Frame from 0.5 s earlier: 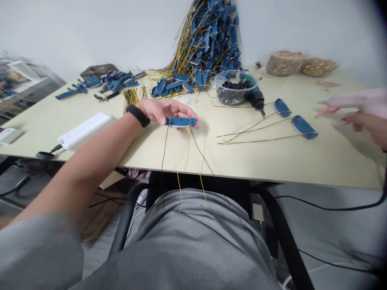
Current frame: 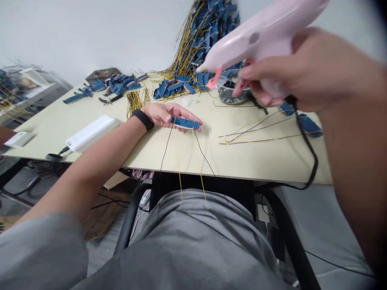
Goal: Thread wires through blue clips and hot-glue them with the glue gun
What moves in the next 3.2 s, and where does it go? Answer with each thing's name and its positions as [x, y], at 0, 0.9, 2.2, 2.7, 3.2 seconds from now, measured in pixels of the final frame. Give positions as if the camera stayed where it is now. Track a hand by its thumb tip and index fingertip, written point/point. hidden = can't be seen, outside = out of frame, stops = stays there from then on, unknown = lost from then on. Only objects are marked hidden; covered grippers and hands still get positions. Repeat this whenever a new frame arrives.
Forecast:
pink hot glue gun: [266, 39] [213, 91] [210, 97] stops
left hand: [165, 117]/[196, 125] [171, 124]/[192, 123] [186, 108]/[198, 102] unknown
right hand: [234, 86]/[238, 93] [205, 122]/[210, 119] [201, 125]/[209, 121] [201, 125]/[210, 121] [206, 125]/[214, 123]

